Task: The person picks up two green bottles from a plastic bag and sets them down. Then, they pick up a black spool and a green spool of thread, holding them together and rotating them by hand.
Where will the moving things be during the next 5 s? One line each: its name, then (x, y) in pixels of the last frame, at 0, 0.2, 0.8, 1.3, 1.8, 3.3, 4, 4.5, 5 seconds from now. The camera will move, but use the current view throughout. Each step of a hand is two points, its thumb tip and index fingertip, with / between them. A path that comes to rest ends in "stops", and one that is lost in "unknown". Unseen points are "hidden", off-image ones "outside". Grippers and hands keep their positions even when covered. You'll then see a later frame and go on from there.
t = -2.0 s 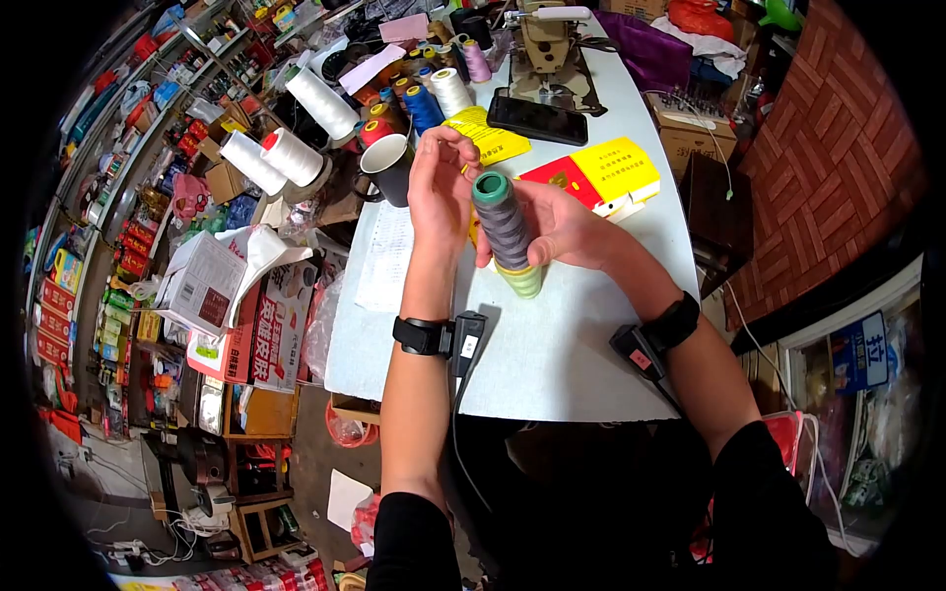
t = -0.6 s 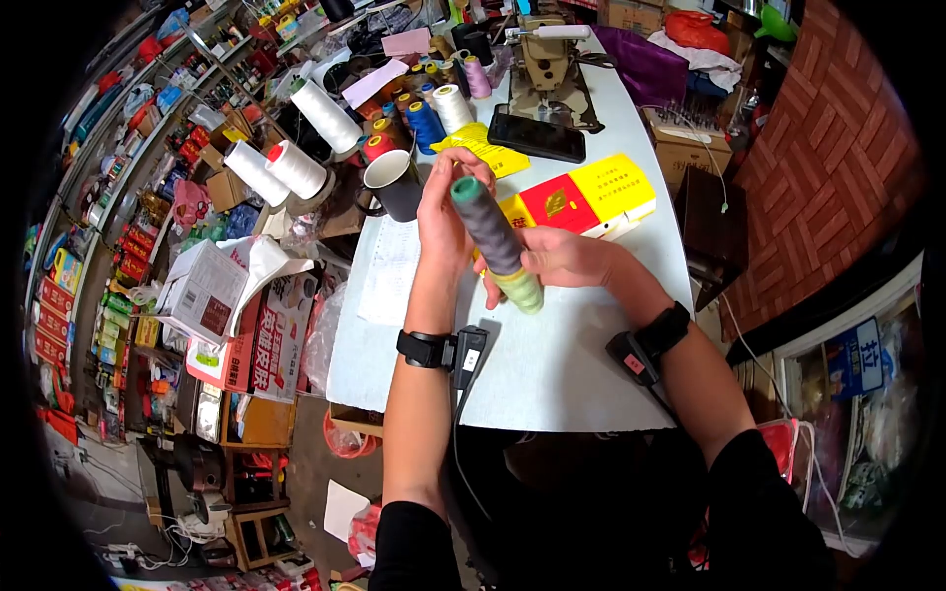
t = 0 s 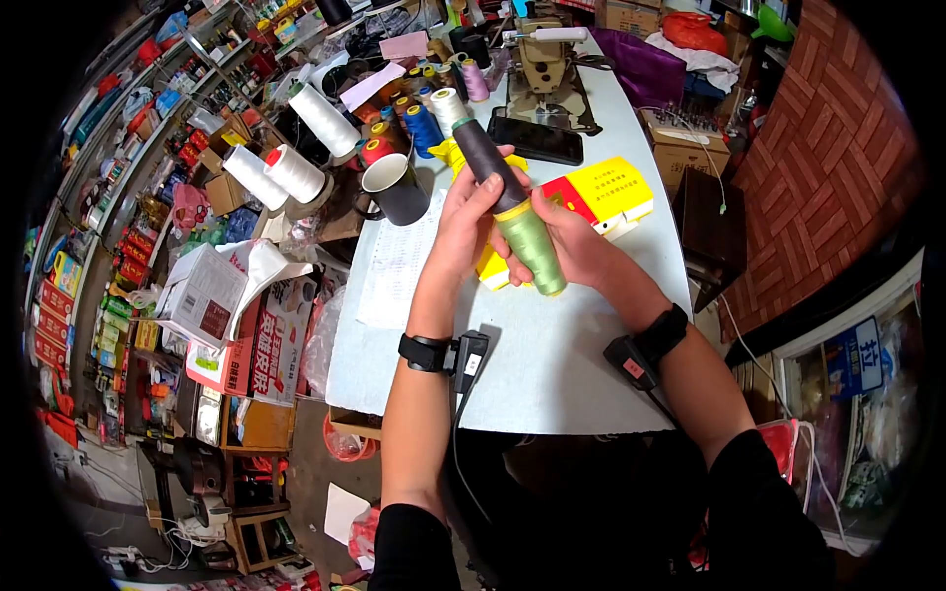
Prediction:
black thread spool with green core: (488, 164) (456, 157) (441, 157) (442, 160) (449, 153) (460, 163) (461, 165) (461, 163) (447, 163)
light green thread spool with yellow core: (531, 248) (518, 226) (511, 216) (512, 215) (514, 211) (556, 163) (556, 165) (556, 163) (565, 161)
left hand: (494, 172)/(505, 148) (464, 159)/(473, 138) (468, 160)/(460, 136) (463, 160)/(461, 139) (433, 161)/(463, 135) (483, 162)/(476, 138) (476, 162)/(477, 145) (480, 161)/(476, 145) (452, 156)/(457, 143)
right hand: (536, 186)/(493, 216) (522, 208)/(497, 219) (509, 222)/(495, 200) (513, 218)/(496, 202) (519, 210)/(498, 202) (565, 162)/(538, 151) (566, 161)/(535, 152) (568, 160)/(537, 151) (582, 153)/(552, 148)

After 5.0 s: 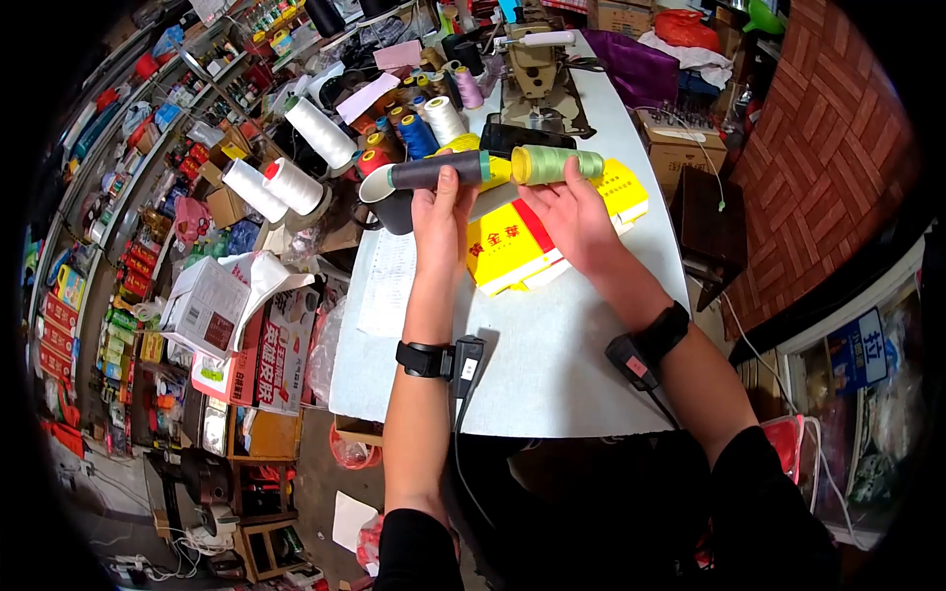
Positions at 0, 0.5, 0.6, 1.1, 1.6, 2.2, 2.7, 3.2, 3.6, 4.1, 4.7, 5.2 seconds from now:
black thread spool with green core: (439, 171) (428, 174) (430, 174) (446, 176) (452, 179) (469, 185) (500, 200) (502, 184) (503, 180) (503, 178) (508, 173) (514, 173)
light green thread spool with yellow core: (556, 165) (563, 167) (563, 167) (557, 170) (569, 163) (588, 163) (593, 157) (593, 155) (589, 159) (579, 161) stops
left hand: (443, 165)/(449, 151) (428, 164)/(440, 156) (431, 165)/(441, 157) (463, 170)/(462, 163) (462, 166)/(474, 171) (487, 176)/(494, 183) (479, 180)/(507, 188) (500, 198)/(492, 167) (501, 189)/(483, 167) (494, 189)/(482, 161) (486, 187)/(472, 160) (505, 192)/(487, 162)
right hand: (572, 156)/(543, 153) (574, 155)/(549, 153) (575, 154)/(550, 151) (550, 162)/(545, 158) (548, 165)/(559, 154) (588, 154)/(581, 152) (596, 153)/(593, 145) (598, 150)/(597, 148) (593, 153)/(596, 147) (584, 156)/(586, 149) stops

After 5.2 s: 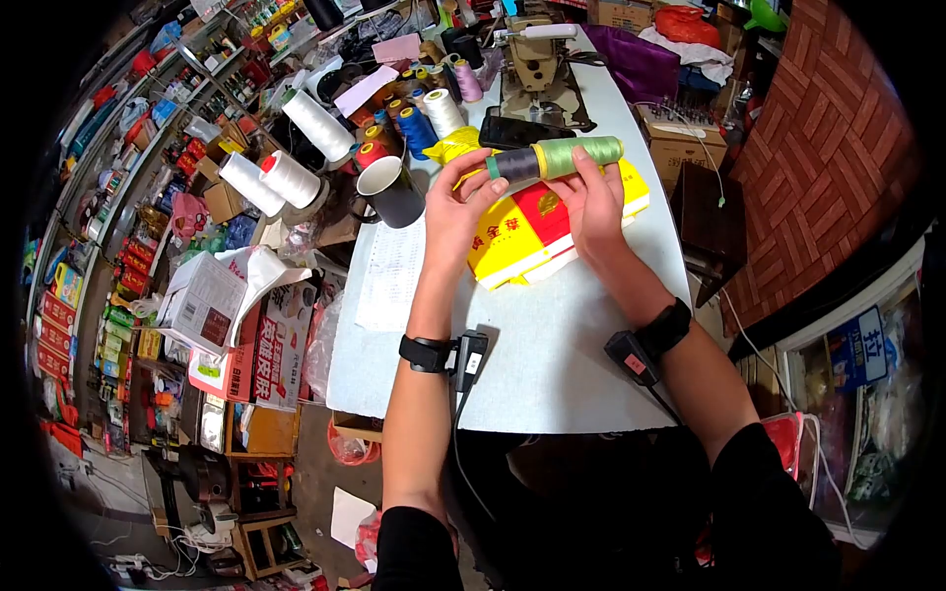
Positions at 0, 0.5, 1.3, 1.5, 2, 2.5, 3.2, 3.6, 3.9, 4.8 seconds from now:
black thread spool with green core: (514, 165) (512, 168) (512, 166) (512, 166) (512, 166) (497, 164) (458, 191) (448, 173) (446, 173) (462, 183)
light green thread spool with yellow core: (576, 155) (574, 158) (574, 156) (574, 155) (574, 155) (577, 156) (571, 156) (554, 153) (521, 172) (528, 175)
right hand: (581, 150)/(584, 141) (574, 153)/(578, 143) (575, 150)/(579, 141) (575, 150)/(579, 140) (576, 150)/(580, 141) (580, 150)/(584, 140) (569, 152)/(569, 143) (535, 170)/(555, 137) (524, 181)/(530, 154) (527, 178)/(538, 149)

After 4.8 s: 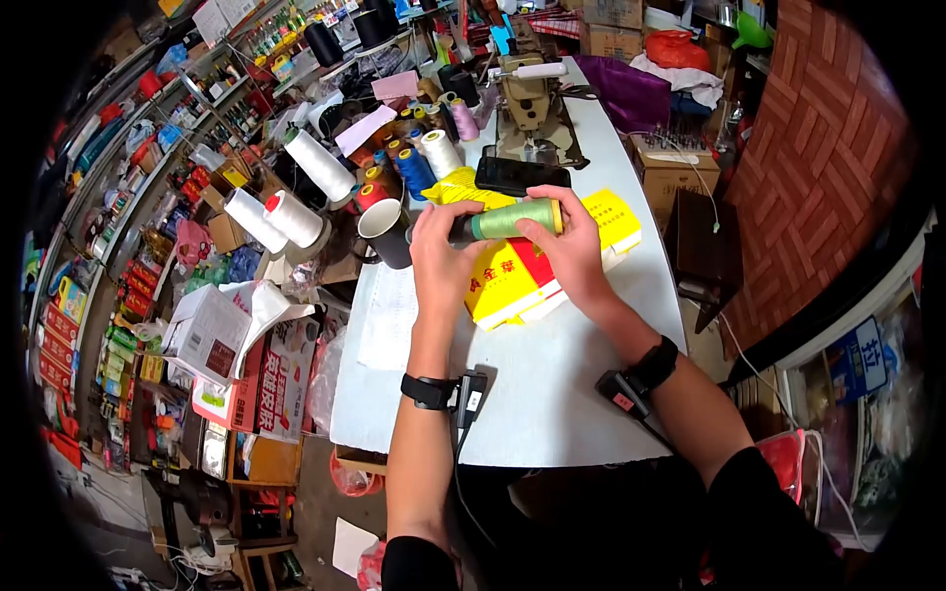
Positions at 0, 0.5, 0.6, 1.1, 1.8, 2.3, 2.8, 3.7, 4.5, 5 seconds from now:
black thread spool with green core: (458, 229) (460, 233) (459, 233) (458, 233) (458, 224) (464, 226) (462, 227) (457, 229) (444, 205) (427, 203)
light green thread spool with yellow core: (520, 220) (519, 221) (518, 221) (519, 223) (542, 212) (541, 212) (537, 212) (538, 216) (530, 211) (508, 219)
left hand: (484, 240)/(471, 208) (489, 241)/(477, 214) (489, 240)/(476, 215) (489, 242)/(476, 215) (377, 215)/(402, 177) (385, 219)/(410, 177) (388, 219)/(410, 181) (377, 215)/(402, 180) (463, 210)/(453, 182) (445, 206)/(448, 187)
right hand: (520, 223)/(530, 194) (518, 226)/(528, 184) (517, 226)/(528, 185) (516, 228)/(526, 187) (558, 195)/(555, 174) (577, 194)/(561, 169) (570, 194)/(554, 170) (555, 200)/(544, 189) (551, 199)/(542, 191) (527, 215)/(515, 202)

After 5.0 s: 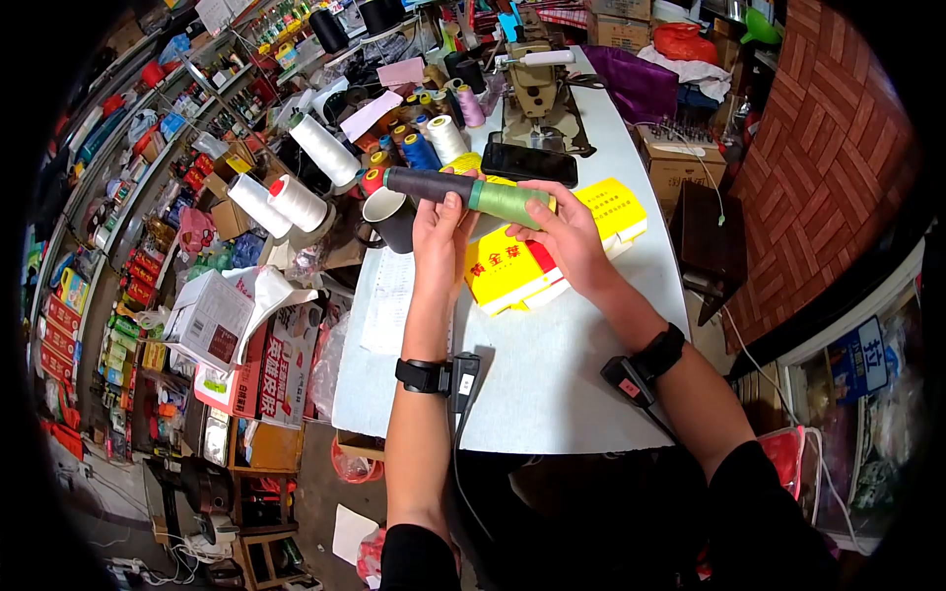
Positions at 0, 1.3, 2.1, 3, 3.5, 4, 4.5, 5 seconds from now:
black thread spool with green core: (433, 186) (435, 183) (483, 189) stops
light green thread spool with yellow core: (514, 204) (526, 187) stops
left hand: (451, 190)/(454, 171) (443, 190)/(450, 179) (494, 205)/(498, 198) (500, 210)/(496, 196) (501, 211)/(481, 186) stops
right hand: (533, 200)/(521, 187) (549, 190)/(544, 175) (526, 207)/(533, 185) stops

